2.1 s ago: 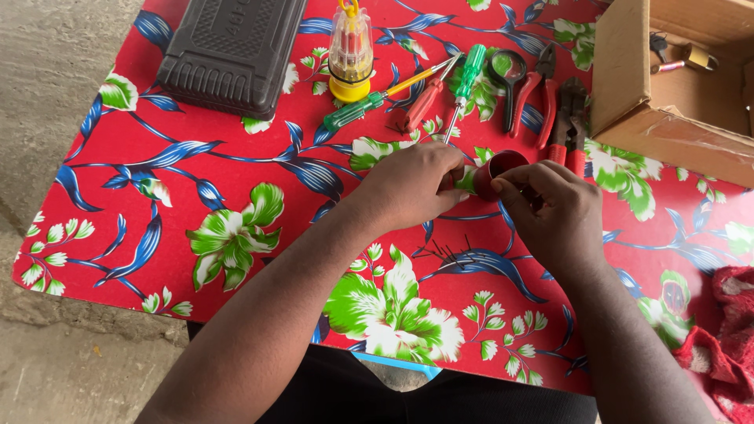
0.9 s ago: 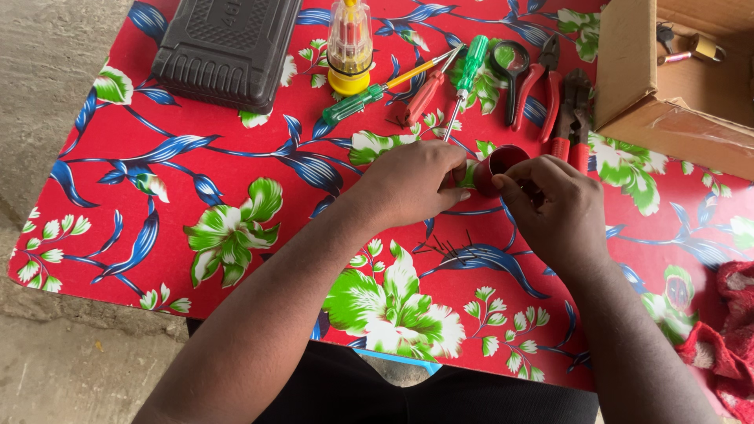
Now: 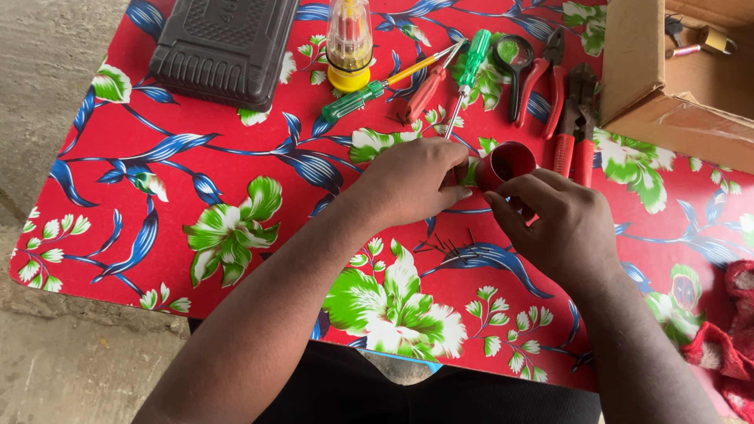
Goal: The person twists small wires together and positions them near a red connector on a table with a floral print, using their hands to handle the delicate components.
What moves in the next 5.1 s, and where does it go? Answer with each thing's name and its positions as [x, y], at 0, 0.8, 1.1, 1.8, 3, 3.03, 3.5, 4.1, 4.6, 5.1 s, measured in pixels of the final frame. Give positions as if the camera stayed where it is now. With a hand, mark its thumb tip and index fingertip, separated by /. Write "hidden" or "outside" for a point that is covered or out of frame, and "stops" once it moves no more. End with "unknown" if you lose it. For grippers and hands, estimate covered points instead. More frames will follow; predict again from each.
left hand: [466, 194]/[454, 173] [469, 194]/[461, 168] [468, 193]/[461, 167] [468, 187]/[459, 169] [469, 196]/[455, 178] [469, 196]/[455, 178] [469, 208]/[458, 195] [447, 267]/[456, 242] [455, 248]/[451, 238] [472, 218]/[468, 218]
right hand: [492, 200]/[505, 193] [487, 211]/[498, 200] [479, 229]/[486, 212] [494, 230]/[492, 219] [539, 198]/[546, 165] [543, 192]/[546, 166] [540, 159]/[541, 158] [515, 178]/[522, 181] [481, 259]/[471, 239] [492, 254]/[497, 245]

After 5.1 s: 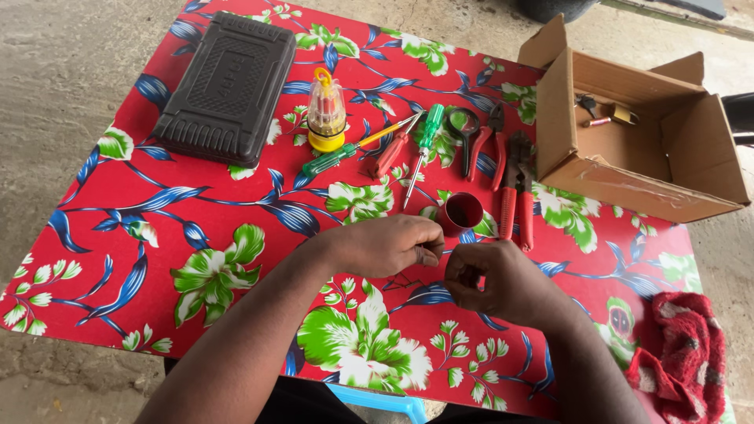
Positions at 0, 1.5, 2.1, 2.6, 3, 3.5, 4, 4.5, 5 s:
left hand: [434, 259]/[432, 260] [441, 203]/[439, 210] [453, 225]/[455, 227] [422, 288]/[423, 278] [430, 270]/[423, 260] [436, 272]/[432, 260] [446, 249]/[440, 234] [445, 276]/[436, 252] [433, 278]/[427, 266]
right hand: [454, 292]/[458, 283] [481, 212]/[487, 201] [473, 221]/[481, 220] [456, 263]/[468, 257] [452, 294]/[450, 274] [480, 236]/[479, 226] [477, 226]/[481, 218] [486, 212]/[492, 212] [461, 234]/[464, 230]

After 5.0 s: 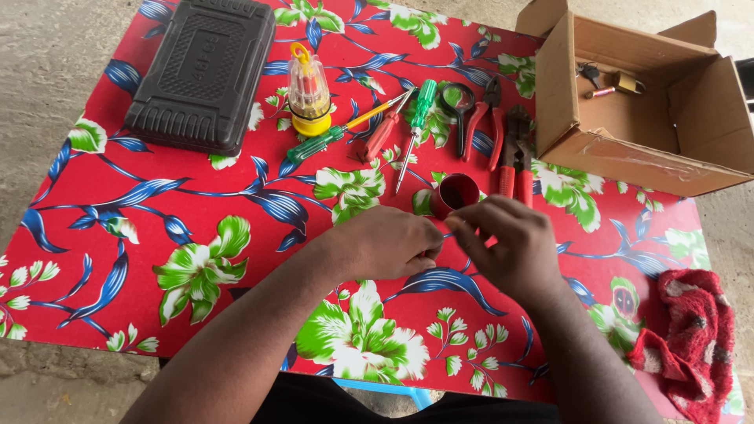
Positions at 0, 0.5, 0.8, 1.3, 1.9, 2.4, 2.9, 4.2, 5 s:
left hand: [427, 267]/[420, 254] [452, 225]/[444, 211] [455, 216]/[452, 214] [449, 199]/[436, 195] [418, 270]/[408, 256] [415, 265]/[418, 241] [403, 257]/[417, 244] [406, 265]/[402, 244] [447, 215]/[422, 197]
right hand: [454, 221]/[457, 217] [461, 220]/[464, 210] [466, 220]/[465, 209] [472, 204]/[480, 203] [460, 222]/[460, 217] [451, 281]/[443, 265] [450, 294]/[452, 277] [464, 219]/[465, 206] [450, 230]/[461, 221]

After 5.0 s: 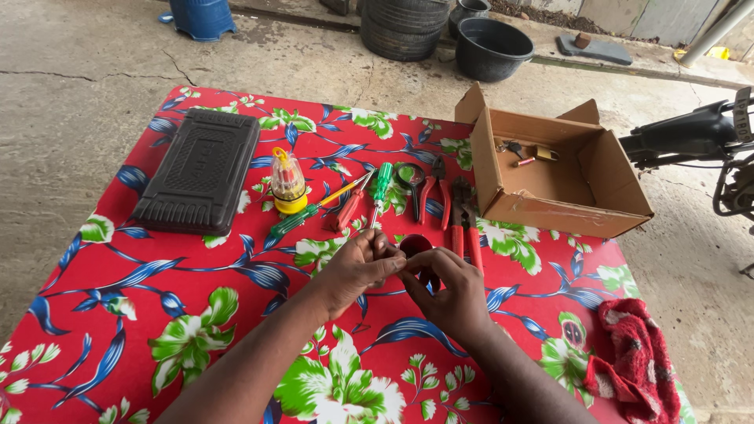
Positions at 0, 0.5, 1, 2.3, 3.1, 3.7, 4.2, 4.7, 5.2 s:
left hand: [399, 262]/[378, 249] [399, 256]/[376, 249] [383, 237]/[372, 228] [400, 253]/[395, 242] [377, 309]/[364, 279] [370, 325]/[359, 314] [371, 322]/[361, 317] [368, 325]/[360, 316] [361, 324]/[360, 322]
right hand: [403, 275]/[411, 267] [407, 270]/[413, 248] [445, 243]/[444, 232] [400, 275]/[410, 252] [415, 258]/[426, 241] [406, 270]/[409, 255] [399, 286]/[398, 270] [398, 290]/[396, 273] [397, 300]/[391, 279]

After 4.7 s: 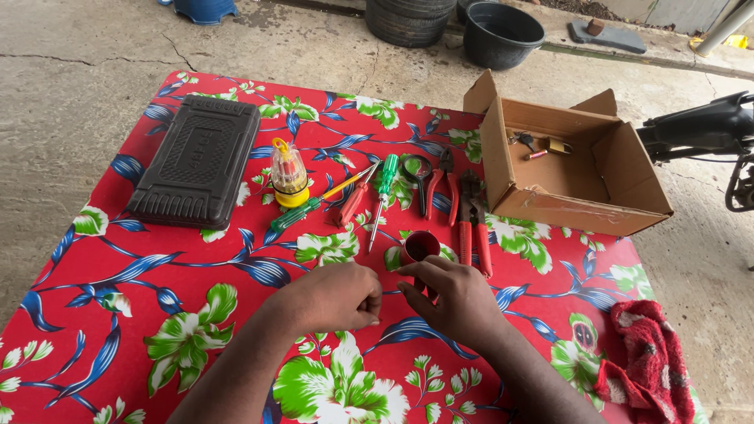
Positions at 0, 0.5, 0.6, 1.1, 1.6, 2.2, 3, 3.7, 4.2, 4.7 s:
left hand: [373, 326]/[364, 316] [366, 325]/[364, 323] [370, 326]/[366, 321] [378, 311]/[381, 306] [401, 292]/[397, 277] [372, 328]/[366, 317] [408, 296]/[407, 298] [409, 276]/[405, 265] [397, 270]/[397, 255] [376, 234]/[373, 236]
right hand: [405, 290]/[403, 273] [404, 301]/[397, 279] [405, 300]/[398, 280] [408, 299]/[399, 278] [411, 286]/[409, 276] [437, 249]/[441, 243] [413, 301]/[420, 267] [415, 288]/[419, 274] [425, 291]/[426, 282] [436, 248]/[446, 245]

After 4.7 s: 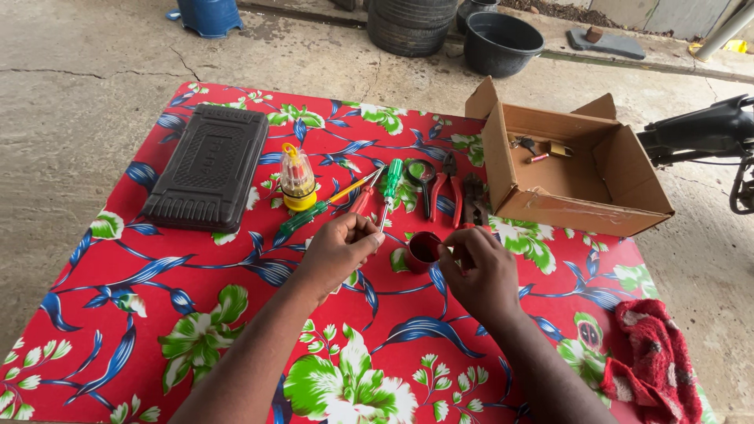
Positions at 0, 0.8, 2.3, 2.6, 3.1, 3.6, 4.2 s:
small red plastic cup: [422, 251] [424, 247] [408, 263] [408, 262] [408, 262] [414, 258] [546, 221]
left hand: [381, 235]/[378, 237] [389, 247]/[377, 244] [415, 293]/[410, 241] [415, 286]/[409, 240] [414, 286]/[411, 237] [406, 279]/[407, 227] [408, 266]/[401, 226]
right hand: [441, 248]/[450, 245] [420, 260]/[441, 227] [449, 243]/[452, 234] [465, 230]/[467, 228] [428, 261]/[440, 238] [406, 284]/[418, 233] [529, 220]/[574, 208]

